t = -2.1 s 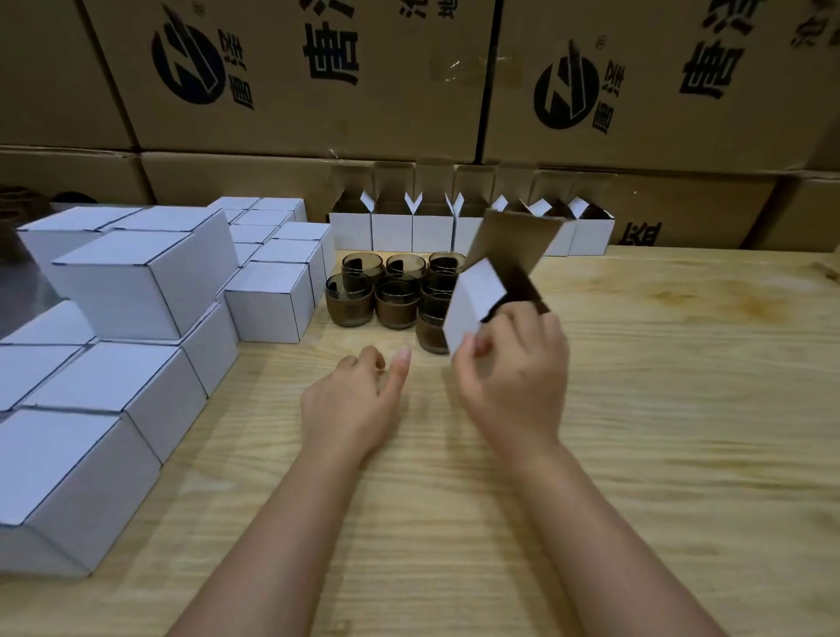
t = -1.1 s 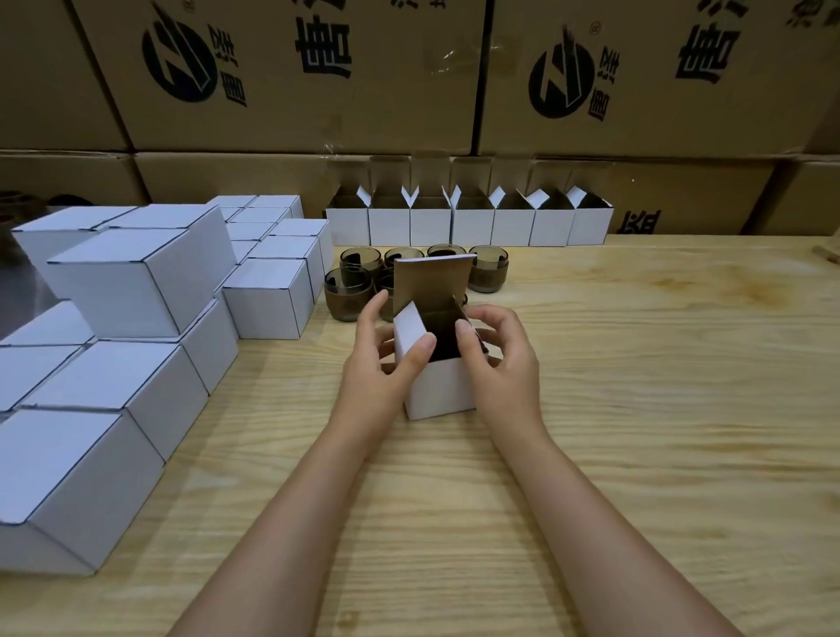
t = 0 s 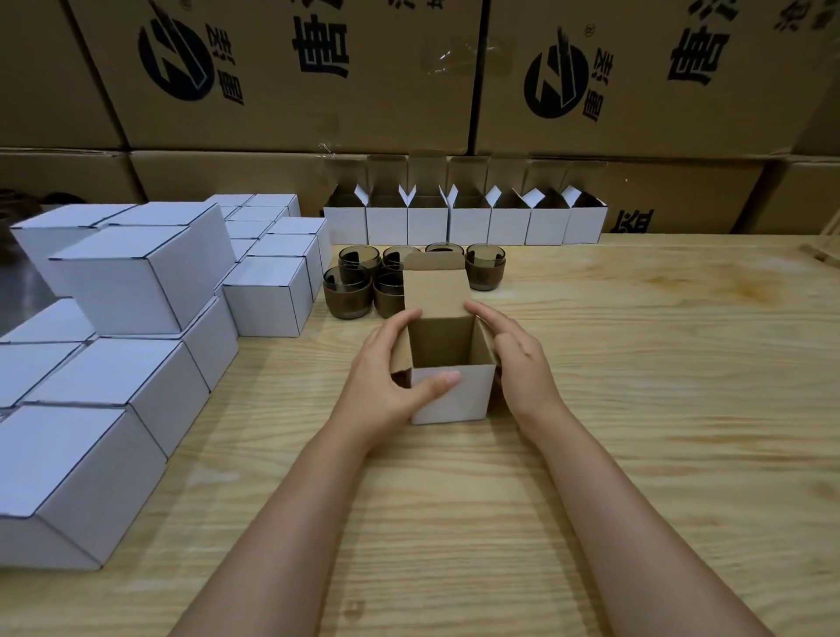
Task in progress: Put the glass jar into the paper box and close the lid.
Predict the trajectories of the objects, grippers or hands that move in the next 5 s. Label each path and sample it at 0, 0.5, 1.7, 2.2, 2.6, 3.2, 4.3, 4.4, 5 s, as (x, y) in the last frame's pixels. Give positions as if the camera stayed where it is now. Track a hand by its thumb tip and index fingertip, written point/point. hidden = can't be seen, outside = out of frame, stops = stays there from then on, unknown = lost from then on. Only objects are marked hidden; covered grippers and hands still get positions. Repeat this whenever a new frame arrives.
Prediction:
smoky glass jar with brown band: (348, 292) (345, 291) (433, 280) (456, 321) (450, 343) (452, 349) hidden hidden hidden
left hand: (454, 371)/(428, 312) (465, 383)/(434, 314) (464, 389)/(431, 310) (464, 388)/(431, 306) (459, 390)/(425, 300) (458, 387)/(426, 298) (461, 381)/(441, 330) (462, 385)/(437, 325) (454, 378)/(402, 330)
right hand: (492, 332)/(461, 302) (357, 275)/(355, 253) (430, 266)/(420, 236) (430, 318)/(439, 276) (433, 356)/(440, 321) (511, 318)/(496, 309) (475, 324)/(467, 298) (481, 324)/(467, 308) (464, 345)/(466, 328)

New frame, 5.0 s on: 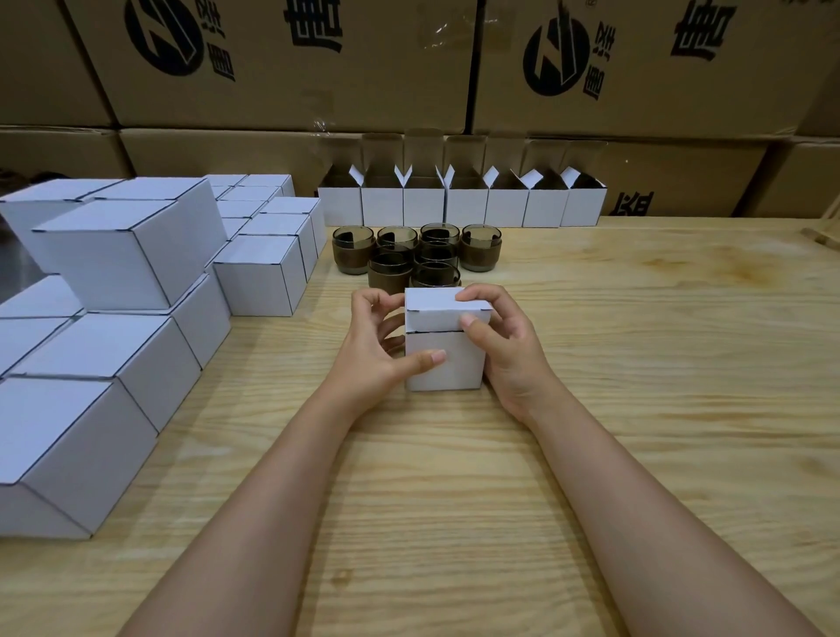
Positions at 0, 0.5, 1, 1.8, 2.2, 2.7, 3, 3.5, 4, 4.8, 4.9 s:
white paper box: (445, 340) (442, 340) (435, 333) (246, 304) stops
white paper box: (340, 198) (340, 198) (340, 198) (340, 198) (340, 198) (340, 198) (340, 198) (340, 192) (338, 190) (489, 252) (480, 268)
left hand: (445, 355)/(394, 307) (415, 323)/(394, 296) (416, 328)/(439, 309) (265, 305)/(260, 292) (266, 302)/(255, 284) (270, 300)/(256, 285) (361, 249)/(359, 226) (345, 199)/(350, 202) (347, 205)/(350, 207) (466, 226)/(478, 234) (477, 263)/(481, 277)
right hand: (456, 321)/(458, 304) (466, 322)/(451, 316) (461, 310)/(453, 278) (474, 300)/(454, 297) (472, 303)/(454, 299) (470, 304)/(452, 299) (470, 304)/(448, 300) (455, 322)/(436, 311) (461, 322)/(436, 311) (541, 277)/(520, 267) (518, 279)/(498, 269)

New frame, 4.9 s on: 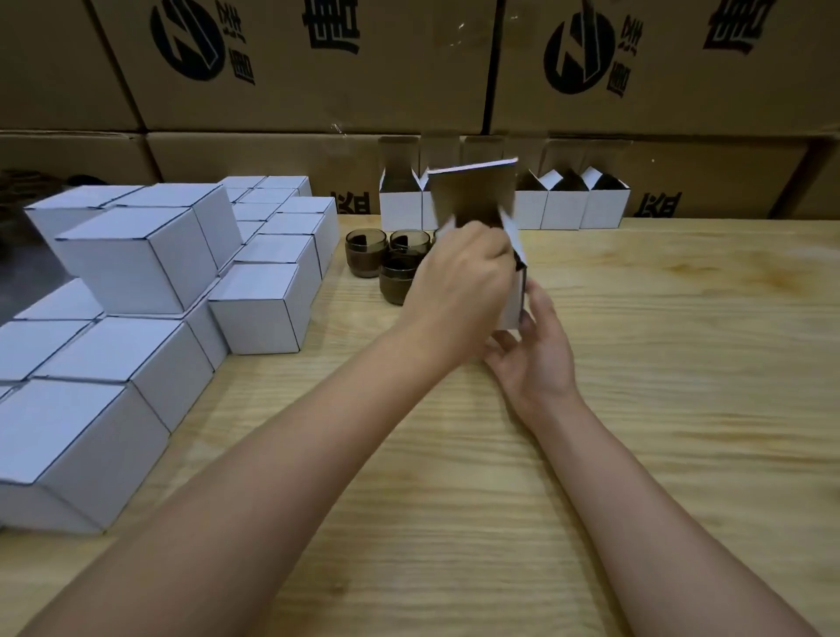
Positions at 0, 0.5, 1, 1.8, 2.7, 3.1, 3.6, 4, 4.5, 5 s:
white paper box: (488, 276) (452, 342) (436, 341) (421, 352) (391, 337) (388, 329) (407, 338) (418, 343) (445, 358) (443, 358)
smoky glass jar with brown band: (445, 291) (445, 291) (445, 291) (445, 291) (445, 291) (457, 308) (502, 331) (522, 300) (435, 297) (438, 330)
left hand: (483, 273)/(487, 286) (468, 317)/(477, 324) (420, 303)/(441, 304) (371, 322)/(395, 278) (399, 353)/(351, 276) (394, 343)/(342, 270) (408, 356)/(367, 276) (422, 366)/(383, 279) (441, 382)/(411, 292) (441, 380)/(410, 291)
right hand: (528, 287)/(508, 276) (493, 287)/(477, 320) (460, 304)/(463, 269) (469, 332)/(458, 307) (461, 330)/(471, 278) (465, 317)/(463, 294) (480, 320)/(512, 333) (496, 280)/(522, 251) (420, 278)/(424, 224) (421, 332)/(411, 290)

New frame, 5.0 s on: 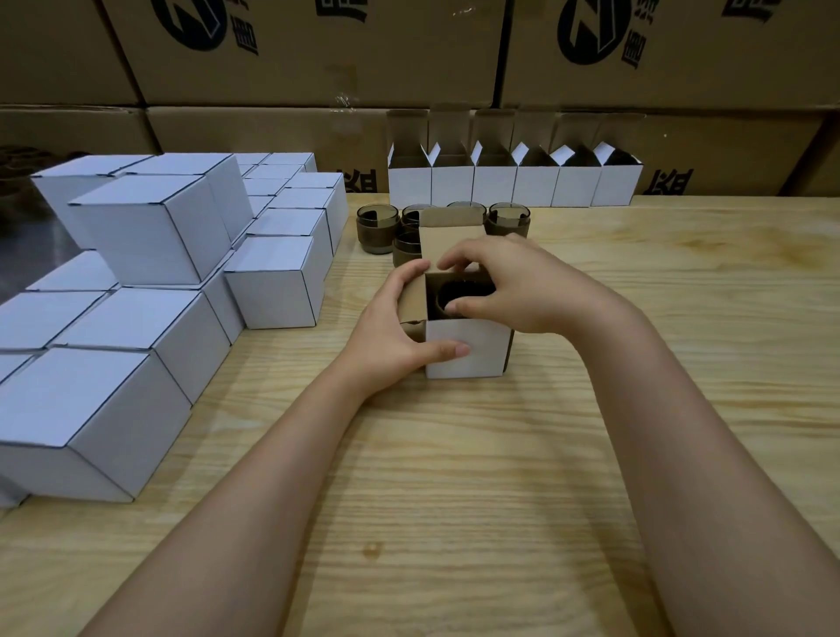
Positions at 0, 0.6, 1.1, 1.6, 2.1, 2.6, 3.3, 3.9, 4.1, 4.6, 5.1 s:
white paper box: (466, 328) (466, 326) (462, 321) (460, 317) (458, 315) (459, 314) (457, 313) (375, 323) (282, 335) (272, 311) (275, 277)
left hand: (464, 351)/(430, 262) (464, 349)/(430, 262) (462, 342)/(396, 271) (456, 326)/(447, 272) (457, 325)/(446, 271) (434, 285)/(416, 271) (427, 287)/(429, 301) (407, 310)/(385, 313) (315, 321)/(297, 335) (309, 304)/(289, 301) (303, 284)/(289, 264)
right hand: (444, 302)/(432, 260) (546, 254)/(537, 232) (477, 286)/(461, 263) (477, 280)/(462, 262) (489, 276)/(469, 265) (474, 282)/(478, 276) (485, 298)/(473, 291) (499, 279)/(479, 274) (490, 288)/(472, 284) stops

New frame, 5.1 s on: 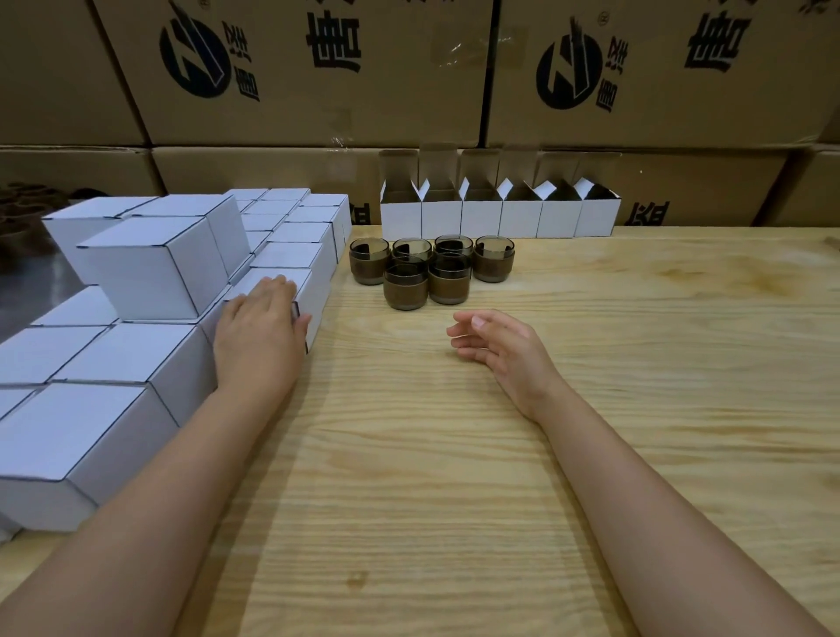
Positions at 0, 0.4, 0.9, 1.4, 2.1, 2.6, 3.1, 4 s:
white paper box: (269, 310) (276, 294) stops
white paper box: (442, 210) (442, 210) (442, 210) (442, 210) (441, 201) (440, 150) (442, 339) (436, 345)
left hand: (295, 317)/(283, 298) (301, 302)/(290, 284) (391, 341)/(388, 331) (388, 343)/(385, 334) (388, 342)/(387, 343) (402, 345)/(386, 320) (436, 367)/(393, 274) (425, 383)/(412, 306)
right hand: (472, 322)/(453, 319) (469, 323)/(451, 319) (466, 330)/(449, 326) (477, 216)/(475, 233) (433, 211)/(443, 215) (454, 151)/(449, 161) (456, 325)/(455, 351) (489, 321)/(448, 286)

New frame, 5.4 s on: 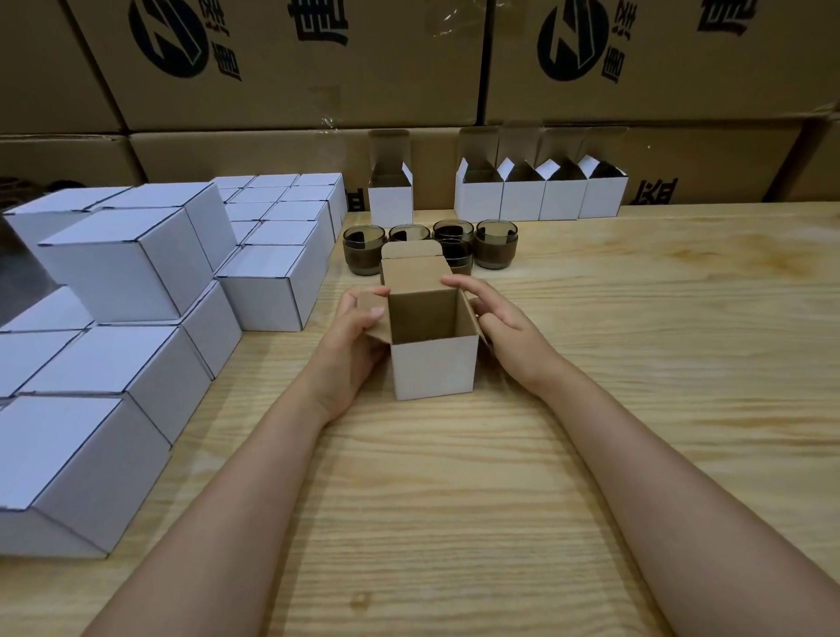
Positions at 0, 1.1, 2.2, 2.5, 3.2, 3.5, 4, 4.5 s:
white paper box: (432, 345) (407, 329) (443, 342) (456, 348) stops
smoky glass jar with brown band: (457, 260) (450, 264) (519, 252) (453, 268) (450, 308) (449, 317) stops
left hand: (388, 317)/(393, 293) (407, 354)/(358, 270) (427, 367)/(406, 280) (442, 371)/(422, 285) (443, 372)/(418, 282) (443, 371)/(420, 281) (444, 372)/(420, 281) (442, 367)/(401, 257)
right hand: (480, 319)/(440, 277) (463, 290)/(452, 249) (515, 229)/(536, 198) (440, 248)/(451, 204) (427, 312)/(435, 271) (429, 316)/(430, 275) (451, 258)/(442, 229) (479, 278)/(446, 284)

